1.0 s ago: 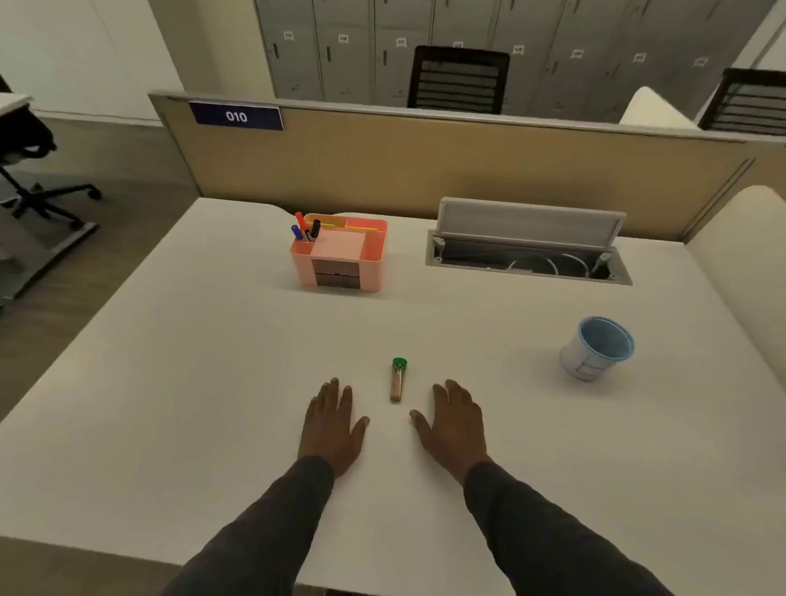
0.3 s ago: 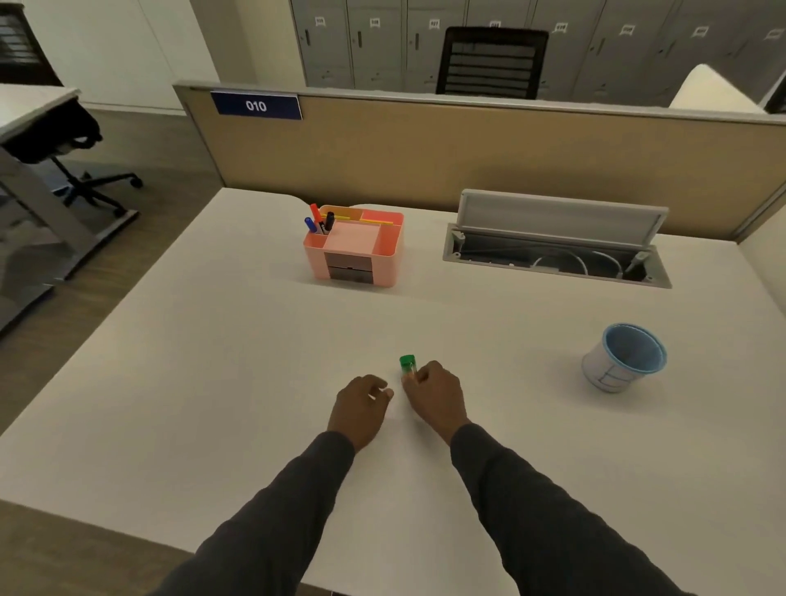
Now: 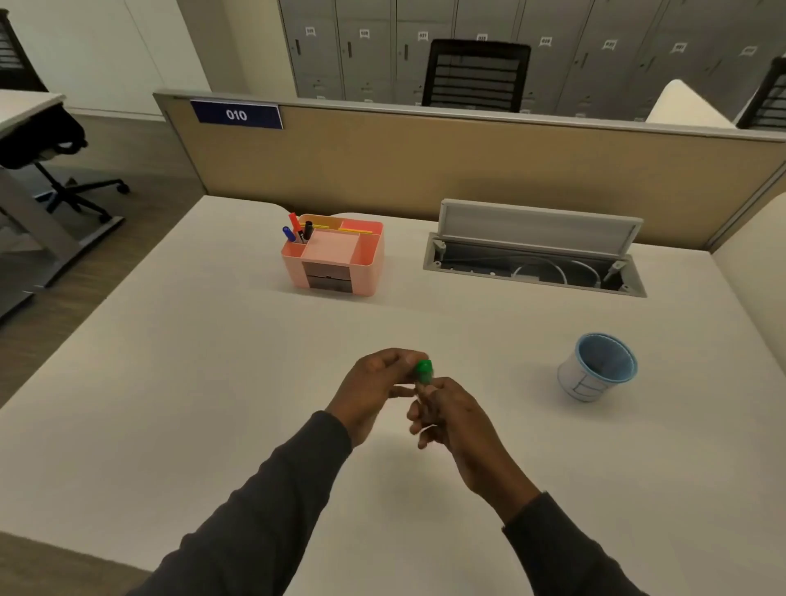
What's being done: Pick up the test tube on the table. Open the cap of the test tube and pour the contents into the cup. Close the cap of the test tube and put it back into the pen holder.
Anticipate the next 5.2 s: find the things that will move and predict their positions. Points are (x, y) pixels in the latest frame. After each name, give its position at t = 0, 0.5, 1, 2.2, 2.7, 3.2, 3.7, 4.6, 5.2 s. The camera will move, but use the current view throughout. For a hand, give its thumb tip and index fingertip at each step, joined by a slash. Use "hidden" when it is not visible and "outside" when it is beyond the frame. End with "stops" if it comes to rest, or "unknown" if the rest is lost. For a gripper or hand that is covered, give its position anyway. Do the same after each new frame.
clear test tube: (424, 385) (548, 360) (612, 344) (634, 350) (647, 351) (637, 347) (628, 346) (519, 347) (464, 348)
green test tube cap: (424, 369) (552, 341) (613, 324) (603, 316) (579, 348) (571, 356) (576, 350) (495, 333) (441, 332)
left hand: (412, 355)/(428, 359) (541, 336)/(557, 329) (608, 317)/(616, 314) (599, 297)/(600, 307) (577, 331)/(575, 340) (569, 342)/(567, 350) (571, 338)/(568, 342) (484, 333)/(493, 320) (429, 330)/(435, 323)
right hand: (426, 385)/(413, 399) (561, 349)/(532, 389) (622, 334)/(593, 370) (639, 346)/(623, 344) (641, 355)/(655, 340) (634, 349)/(637, 325) (643, 348)/(645, 342) (531, 352)/(534, 346) (469, 355)/(479, 346)

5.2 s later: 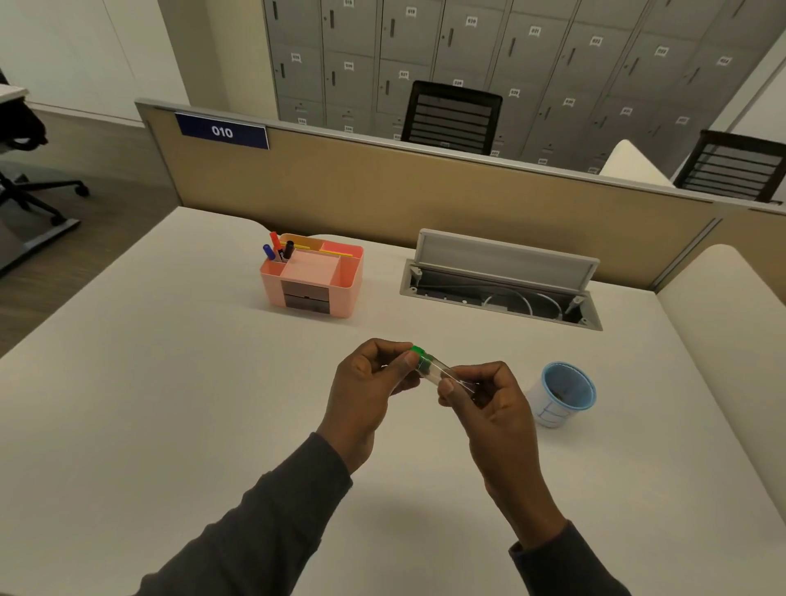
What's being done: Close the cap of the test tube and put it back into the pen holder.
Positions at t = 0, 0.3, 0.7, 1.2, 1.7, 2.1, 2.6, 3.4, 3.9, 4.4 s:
clear test tube: (442, 374) (430, 372) (426, 378) (427, 379) (421, 378) (422, 379) (414, 363) (340, 318) (312, 263) (314, 268)
green test tube cap: (420, 358) (411, 352) (411, 354) (413, 355) (414, 353) (409, 358) (406, 339) (342, 302) (323, 262) (323, 268)
left hand: (409, 355)/(415, 348) (400, 357)/(407, 344) (398, 358)/(407, 344) (400, 357)/(411, 342) (404, 356)/(411, 344) (394, 358)/(406, 357) (394, 343)/(400, 338) (352, 315)/(343, 310) (314, 269)/(313, 256) (309, 275)/(316, 257)
right hand: (447, 381)/(456, 373) (450, 372)/(438, 376) (433, 364)/(416, 373) (441, 363)/(399, 403) (430, 362)/(405, 380) (433, 357)/(397, 389) (422, 346)/(386, 368) (358, 404)/(375, 387) (344, 438)/(370, 400) (344, 438)/(371, 401)

